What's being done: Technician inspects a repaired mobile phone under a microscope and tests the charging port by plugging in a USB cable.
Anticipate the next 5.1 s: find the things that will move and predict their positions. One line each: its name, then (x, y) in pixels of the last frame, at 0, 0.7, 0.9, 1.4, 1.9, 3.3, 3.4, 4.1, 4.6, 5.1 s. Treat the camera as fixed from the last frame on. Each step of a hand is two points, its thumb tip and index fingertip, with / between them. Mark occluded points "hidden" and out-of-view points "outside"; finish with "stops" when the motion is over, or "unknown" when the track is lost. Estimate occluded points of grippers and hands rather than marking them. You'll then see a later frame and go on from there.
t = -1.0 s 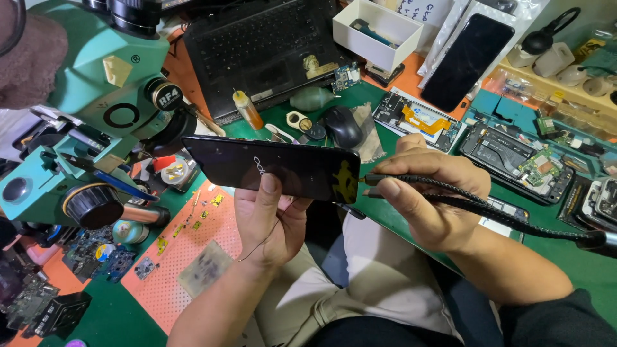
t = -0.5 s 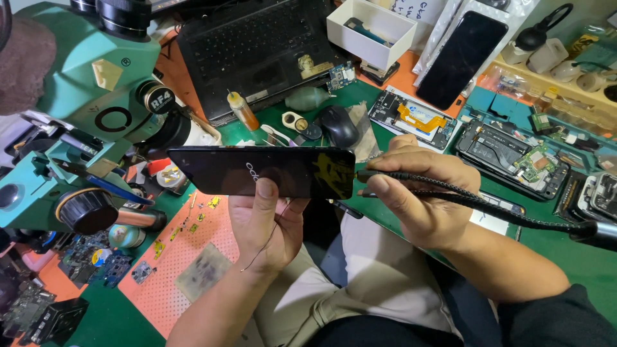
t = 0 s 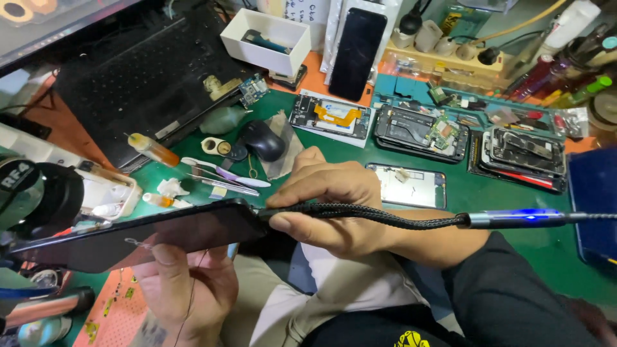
black Oppo smartphone: (145, 239) (143, 251) (143, 249) (147, 246) (148, 246) (146, 242) (186, 219) (169, 220) (152, 239) (180, 225)
black braided USB charging cable: (405, 222) (411, 223) (411, 222) (411, 221) (411, 221) (409, 216) (398, 204) (387, 200) (407, 211) (383, 204)
left hand: (168, 245)/(173, 206) (167, 258)/(168, 205) (165, 257)/(179, 211) (175, 247)/(225, 226) (175, 250)/(198, 209) (183, 238)/(203, 268) (206, 223)/(205, 241) (178, 234)/(195, 248) (155, 253)/(157, 202) (182, 241)/(187, 221)
right hand: (275, 225)/(273, 205) (284, 219)/(273, 200) (284, 218)/(273, 201) (284, 219)/(273, 201) (282, 218)/(272, 201) (282, 213)/(270, 195) (300, 199)/(286, 182) (282, 198)/(270, 182) (276, 213)/(266, 196) (287, 205)/(283, 191)

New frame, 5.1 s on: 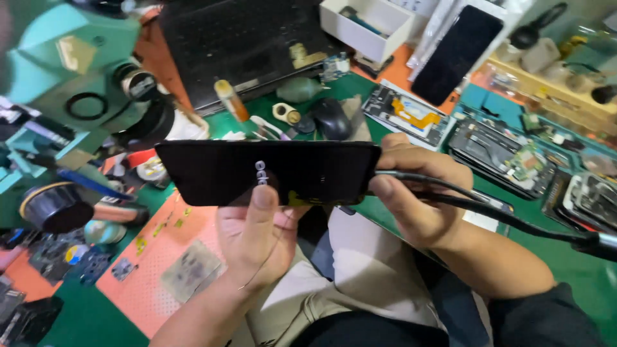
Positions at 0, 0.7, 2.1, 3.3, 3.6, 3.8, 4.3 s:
black Oppo smartphone: (267, 173) (270, 167) (263, 174) (372, 202) (466, 227) (522, 223) (531, 230)
black braided USB charging cable: (492, 209) (483, 215) (481, 233) (552, 291) outside (580, 268) hidden
left hand: (266, 188)/(273, 171) (260, 189)/(275, 227) (258, 196)/(253, 173) (371, 222)/(370, 206) (447, 268)/(439, 258) (450, 234)/(457, 189) (446, 214)/(468, 168)
right hand: (382, 183)/(377, 168) (377, 190)/(375, 169) (359, 206)/(352, 202) (391, 240)/(437, 185) (473, 269)/(501, 216) (528, 276)/(554, 217) (552, 276)/(565, 217)

